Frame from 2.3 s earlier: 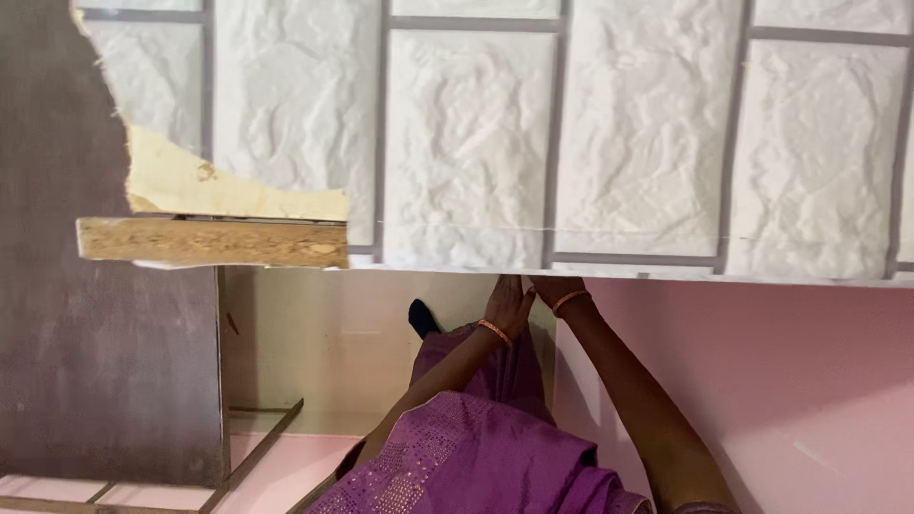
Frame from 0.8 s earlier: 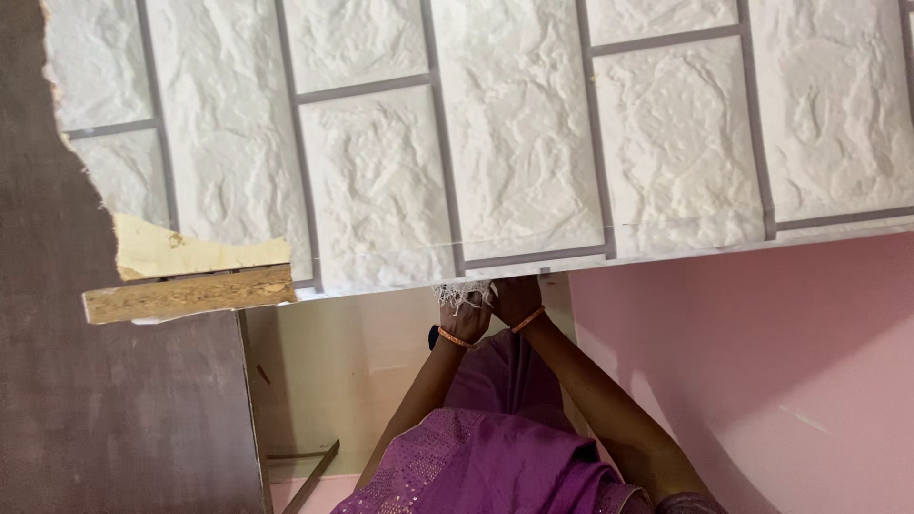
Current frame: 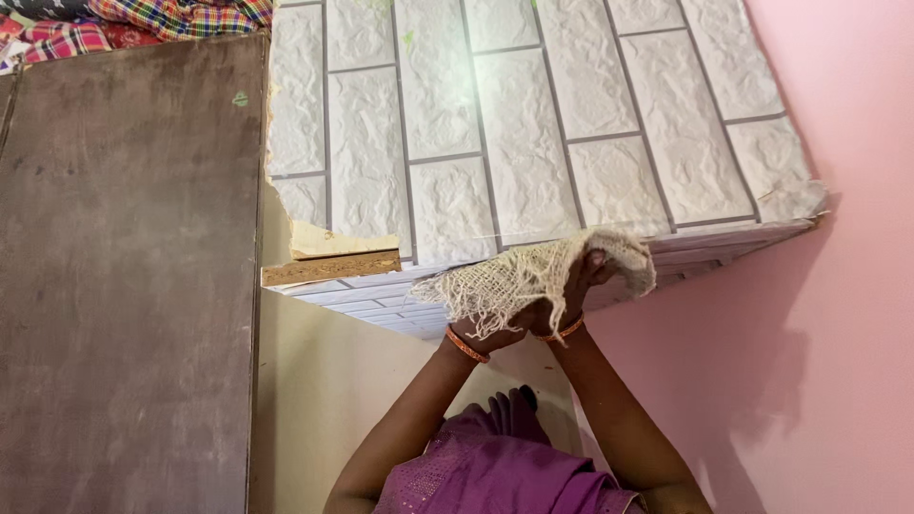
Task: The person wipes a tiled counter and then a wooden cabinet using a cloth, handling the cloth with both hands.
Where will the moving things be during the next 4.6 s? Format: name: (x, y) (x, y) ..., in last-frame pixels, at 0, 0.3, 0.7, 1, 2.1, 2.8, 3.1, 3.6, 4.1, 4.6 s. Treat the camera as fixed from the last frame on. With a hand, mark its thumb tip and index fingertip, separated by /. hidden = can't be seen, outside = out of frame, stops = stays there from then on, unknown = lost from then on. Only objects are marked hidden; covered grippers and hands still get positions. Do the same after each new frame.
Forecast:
beige burlap cloth: (528, 277) (543, 218) (486, 227) (470, 237) (218, 424) (148, 323) (173, 241) (239, 175) (209, 84) (183, 5)
left hand: (534, 306)/(537, 277) (539, 272)/(544, 219) (496, 276)/(487, 229) (463, 292)/(460, 255) (236, 457)/(207, 449) (163, 350)/(137, 327) (175, 269)/(159, 242) (235, 199)/(232, 171) (197, 105)/(198, 74) (179, 31)/outside
right hand: (529, 268)/(539, 253) (535, 255)/(546, 217) (490, 273)/(493, 232) (473, 279)/(462, 250) (243, 455)/(216, 447) (183, 344)/(145, 334) (186, 268)/(164, 249) (254, 201)/(236, 178) (217, 107)/(201, 81) (186, 25)/outside

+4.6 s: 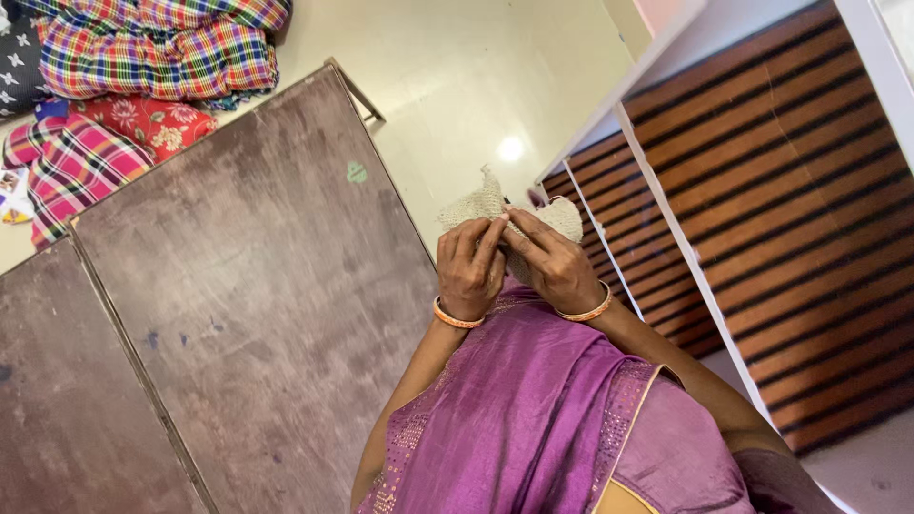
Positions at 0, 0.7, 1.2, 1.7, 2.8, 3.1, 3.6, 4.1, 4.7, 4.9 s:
beige burlap cloth: (504, 216) outside outside outside outside outside outside outside outside outside
left hand: (496, 246)/(500, 214) outside outside outside outside outside outside outside outside outside
right hand: (523, 246)/(502, 220) outside outside outside outside outside outside outside outside outside

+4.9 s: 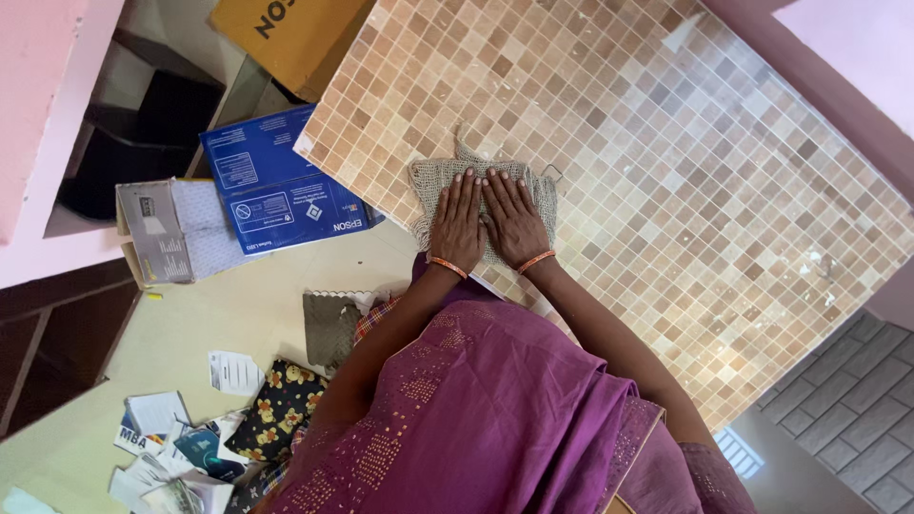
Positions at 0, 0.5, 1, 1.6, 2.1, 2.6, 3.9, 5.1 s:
beige burlap cloth: (483, 200) (399, 163) (365, 123) (402, 40) outside outside (656, 12) (813, 161)
left hand: (480, 219)/(475, 177) (405, 186)/(383, 145) (373, 144)/(345, 101) (405, 65)/(390, 8) outside outside (654, 28)/outside (804, 169)/(847, 140)
right hand: (482, 218)/(485, 179) (407, 182)/(394, 144) (372, 141)/(356, 100) (408, 59)/(401, 11) outside outside (662, 20)/outside (811, 172)/(852, 148)

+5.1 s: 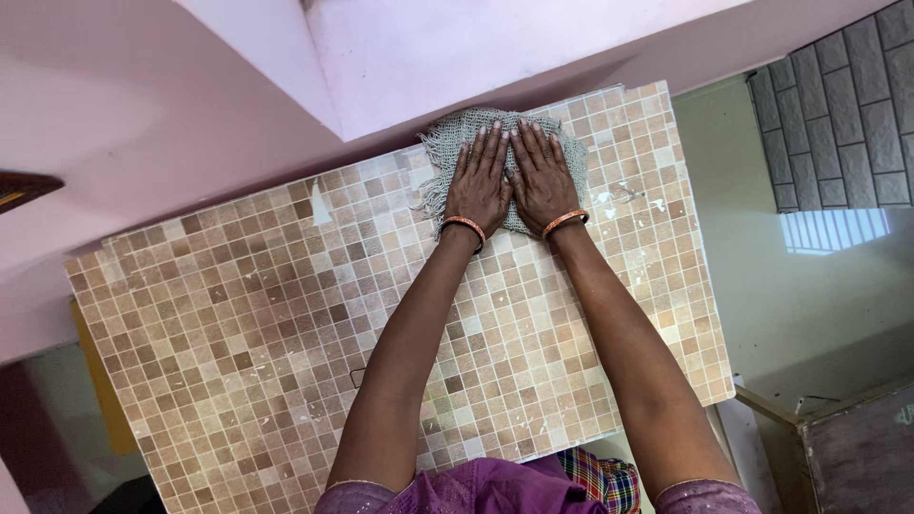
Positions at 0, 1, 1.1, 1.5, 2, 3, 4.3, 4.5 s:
beige burlap cloth: (504, 166) (617, 132) (624, 133) (646, 164) (632, 196) (413, 225) (147, 352) (139, 376)
left hand: (506, 178)/(504, 131) (622, 138)/(627, 96) (630, 140)/(635, 99) (657, 179)/(667, 137) (634, 208)/(648, 169) (415, 239)/(409, 197) (157, 355)/(119, 331) (144, 386)/(103, 364)
right hand: (513, 172)/(515, 129) (626, 134)/(638, 94) (633, 135)/(648, 95) (661, 177)/(680, 138) (637, 203)/(658, 168) (422, 230)/(423, 191) (147, 356)/(121, 324) (137, 384)/(111, 354)

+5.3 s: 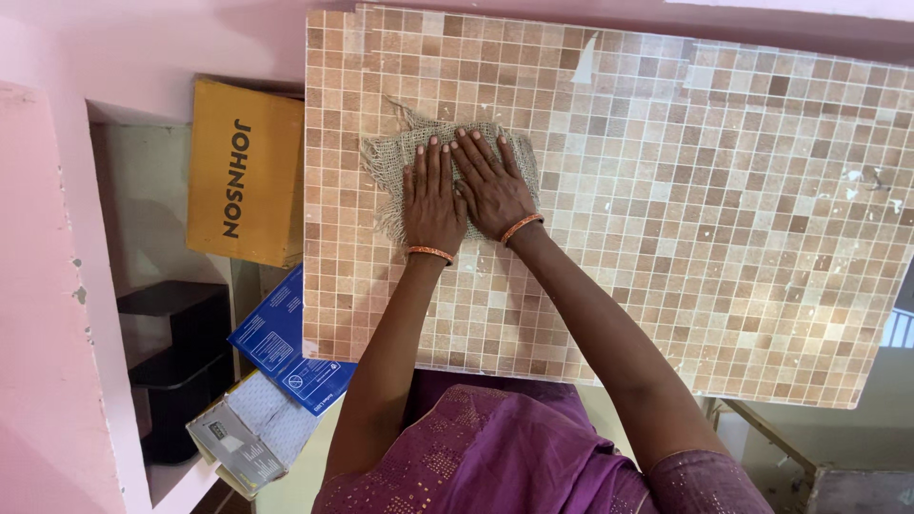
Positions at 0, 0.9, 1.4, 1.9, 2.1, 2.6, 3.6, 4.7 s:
beige burlap cloth: (451, 174) (658, 188) (757, 204) (852, 224) (880, 239) (873, 279) (625, 234) (365, 259)
left hand: (457, 188)/(441, 144) (653, 200)/(670, 156) (751, 219)/(780, 177) (848, 241)/(885, 205) (881, 254)/outside (871, 295)/(912, 263) (622, 251)/(640, 209) (371, 267)/(348, 232)
right hand: (460, 184)/(454, 142) (663, 199)/(682, 157) (755, 219)/(788, 181) (843, 240)/(890, 211) (878, 253)/outside (868, 294)/outside (630, 245)/(650, 210) (368, 265)/(355, 228)

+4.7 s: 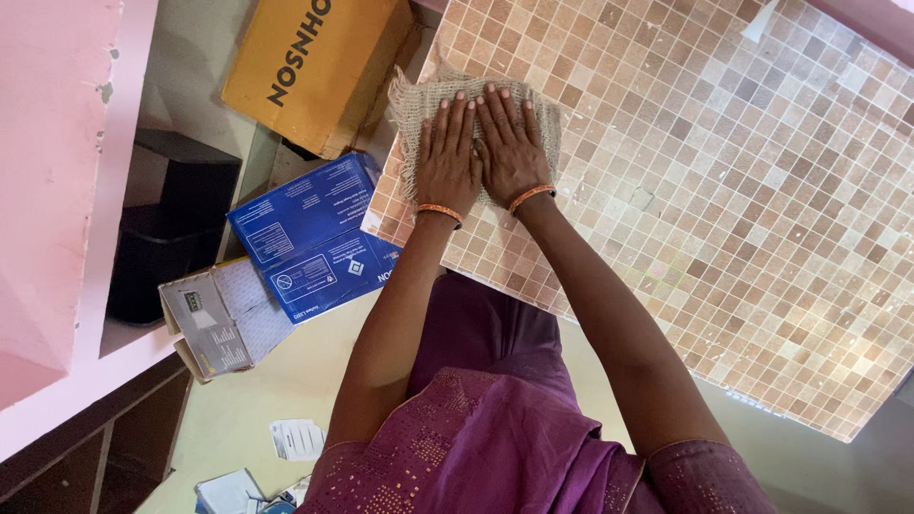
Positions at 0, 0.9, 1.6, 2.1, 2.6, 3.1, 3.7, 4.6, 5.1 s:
beige burlap cloth: (476, 136) (453, 210) (651, 229) (769, 275) (851, 327) (895, 374) (851, 391) (653, 305) (534, 253)
left hand: (475, 149)/(468, 100) (459, 227)/(446, 181) (642, 242)/(666, 201) (759, 289)/(795, 256) (849, 346)/(883, 317) (887, 398)/outside (836, 406)/(878, 389) (639, 329)/(669, 294) (529, 276)/(537, 232)
right hand: (479, 142)/(481, 96) (459, 222)/(458, 181) (653, 240)/(676, 207) (767, 287)/(800, 261) (838, 342)/(880, 322) (883, 396)/outside (834, 404)/(881, 396) (649, 321)/(677, 294) (534, 267)/(548, 229)

